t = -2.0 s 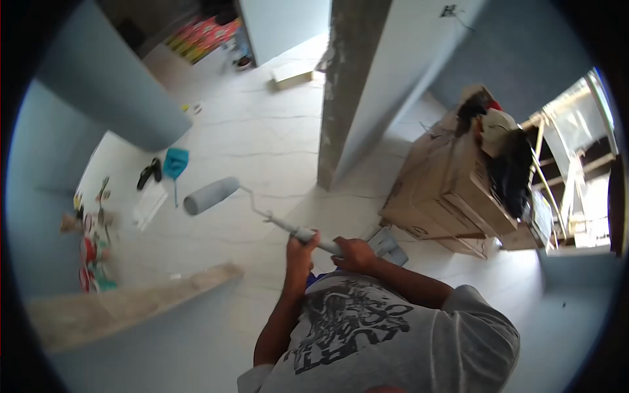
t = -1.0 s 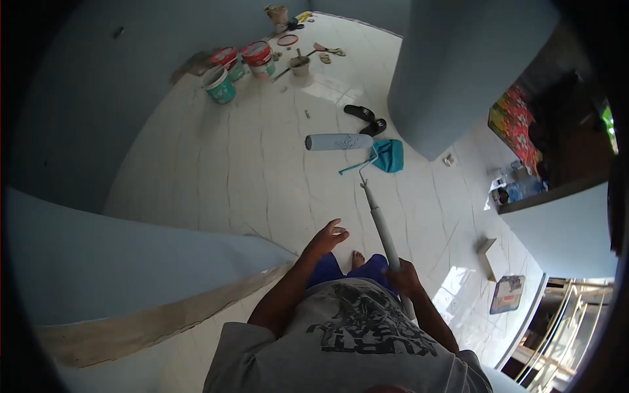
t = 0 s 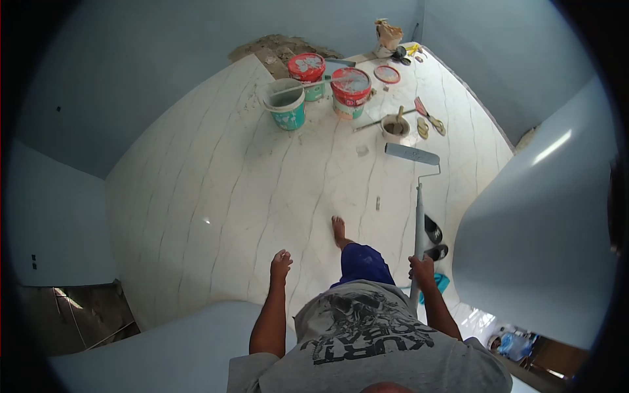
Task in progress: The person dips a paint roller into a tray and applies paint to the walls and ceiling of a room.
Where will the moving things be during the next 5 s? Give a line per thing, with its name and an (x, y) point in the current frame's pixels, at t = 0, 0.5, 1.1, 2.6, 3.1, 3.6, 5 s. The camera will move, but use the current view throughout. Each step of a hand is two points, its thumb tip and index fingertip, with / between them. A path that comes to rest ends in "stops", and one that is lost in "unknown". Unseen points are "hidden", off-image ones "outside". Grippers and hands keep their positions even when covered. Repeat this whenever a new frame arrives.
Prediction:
paint roller with extension pole: (420, 206) (391, 54) (350, 34) (344, 50) stops
left hand: (288, 253)/(286, 251) (276, 229)/(273, 228) (245, 72)/(244, 79) (263, 64)/(257, 74) (266, 66)/(260, 77) (269, 67)/(264, 77) (272, 65)/(268, 75)
right hand: (410, 258)/(413, 260) (390, 89)/(394, 91) (348, 43)/(350, 48) (350, 56)/(351, 56) stops

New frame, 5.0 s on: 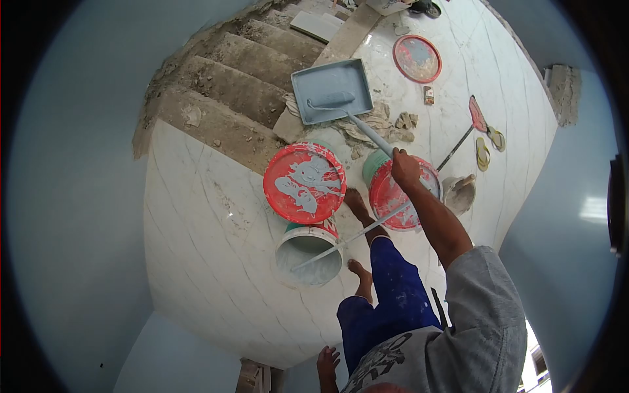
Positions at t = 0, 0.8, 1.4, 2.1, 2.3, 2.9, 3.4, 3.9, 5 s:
paint roller with extension pole: (361, 125) (357, 106) (363, 101) (424, 323) (363, 375) outside (445, 389) outside outside
left hand: (328, 350)/(327, 348) (328, 345)/(326, 343) (338, 346)/(337, 342) (433, 356)/(424, 358) (465, 335)/(468, 333) (442, 368)/(442, 361) (474, 344)/(472, 343) (444, 385)/(444, 382) outside
right hand: (397, 159)/(398, 155) (391, 143)/(391, 136) (401, 147)/(402, 141) (432, 320)/(438, 320) (408, 357)/(407, 354) outside outside/(437, 392) outside outside

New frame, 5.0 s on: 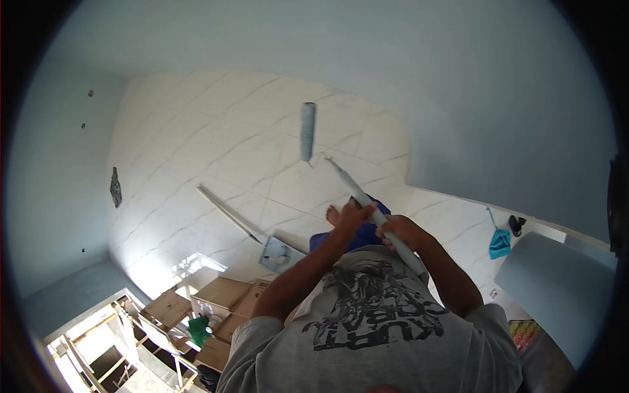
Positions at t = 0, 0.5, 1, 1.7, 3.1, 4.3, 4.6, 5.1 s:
paint roller with extension pole: (343, 176) (335, 125) (353, 144) (358, 174) (376, 166) (375, 173) (375, 166) (367, 125)
left hand: (374, 203)/(369, 207) (350, 158)/(340, 164) (340, 168)/(337, 163) (338, 172)/(341, 169) (364, 166)/(365, 164) (364, 174)/(365, 172) (366, 167)/(366, 165) (357, 130)/(357, 129)
right hand: (380, 232)/(376, 226) (345, 172)/(336, 171) (297, 175)/(297, 182) (310, 148)/(308, 153) (344, 143)/(343, 147) (343, 150)/(342, 155) (343, 145)/(342, 148) (327, 124)/(329, 128)

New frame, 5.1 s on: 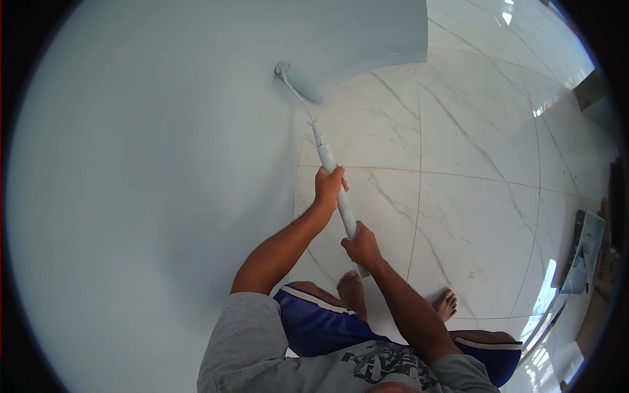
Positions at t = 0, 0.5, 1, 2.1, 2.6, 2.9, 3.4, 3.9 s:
paint roller with extension pole: (323, 150) (316, 170) (380, 111) (308, 190) (364, 113) (408, 110) (383, 111) (379, 109)
left hand: (342, 169)/(340, 171) (337, 188)/(333, 190) (393, 133)/(389, 134) (327, 209)/(324, 209) (380, 136)/(376, 138) (418, 133)/(413, 134) (400, 133)/(396, 134) (393, 133)/(390, 134)
right hand: (345, 241)/(353, 233) (343, 259)/(351, 250) (374, 203)/(383, 199) (336, 277)/(343, 268) (369, 208)/(377, 203) (399, 201)/(404, 198) (387, 205)/(394, 202) (378, 203)/(385, 199)

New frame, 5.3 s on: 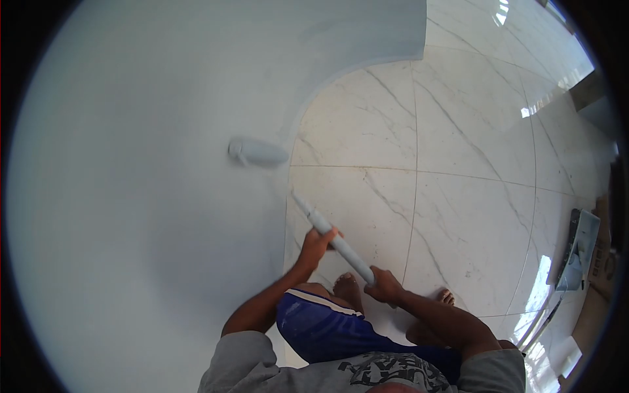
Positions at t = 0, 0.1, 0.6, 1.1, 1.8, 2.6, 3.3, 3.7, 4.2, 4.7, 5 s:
paint roller with extension pole: (314, 217) (313, 186) (308, 172) (320, 143) (299, 182) (412, 94) (361, 97) (439, 91) (351, 111) (315, 247) (318, 158)
left hand: (334, 229)/(336, 231) (332, 201)/(333, 205) (329, 191)/(329, 195) (336, 158)/(337, 165) (316, 196)/(316, 203) (420, 118)/(407, 121) (375, 117)/(371, 126) (447, 112)/(435, 119) (365, 131)/(356, 137) (336, 261)/(336, 259) (334, 173)/(335, 176)
right hand: (366, 288)/(369, 276) (357, 272)/(361, 260) (349, 263)/(355, 254) (348, 242)/(355, 235) (333, 274)/(341, 262) (388, 194)/(394, 192) (372, 205)/(381, 199) (418, 191)/(423, 190) (358, 216)/(364, 211) (377, 313)/(380, 302) (359, 252)/(363, 245)

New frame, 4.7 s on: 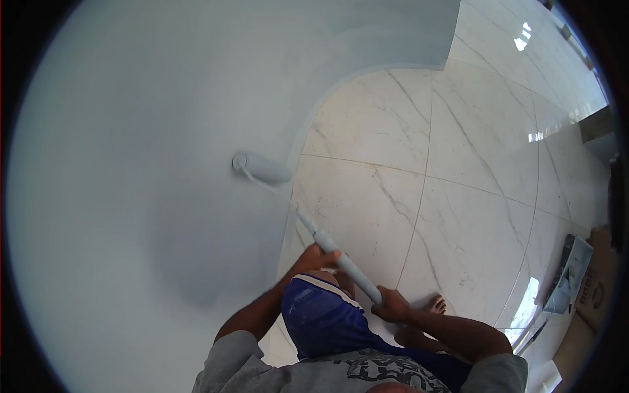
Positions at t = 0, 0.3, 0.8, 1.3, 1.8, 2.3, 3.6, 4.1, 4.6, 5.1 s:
paint roller with extension pole: (319, 236) (335, 147) (318, 236) (336, 159) (325, 199) (365, 125) (457, 115) (450, 120) (348, 123) (302, 243)
left hand: (339, 252)/(339, 250) (349, 164)/(349, 168) (336, 254)/(336, 252) (352, 174)/(351, 176) (340, 216)/(339, 215) (373, 140)/(371, 144) (461, 134)/(451, 135) (455, 144)/(441, 142) (365, 142)/(354, 144) (323, 260)/(318, 257)
right hand: (374, 310)/(377, 298) (365, 246)/(368, 239) (371, 311)/(373, 300) (371, 249)/(376, 243) (367, 283)/(370, 273) (372, 216)/(377, 212) (436, 202)/(440, 200) (415, 212)/(421, 209) (360, 225)/(365, 219) (342, 318)/(347, 294)

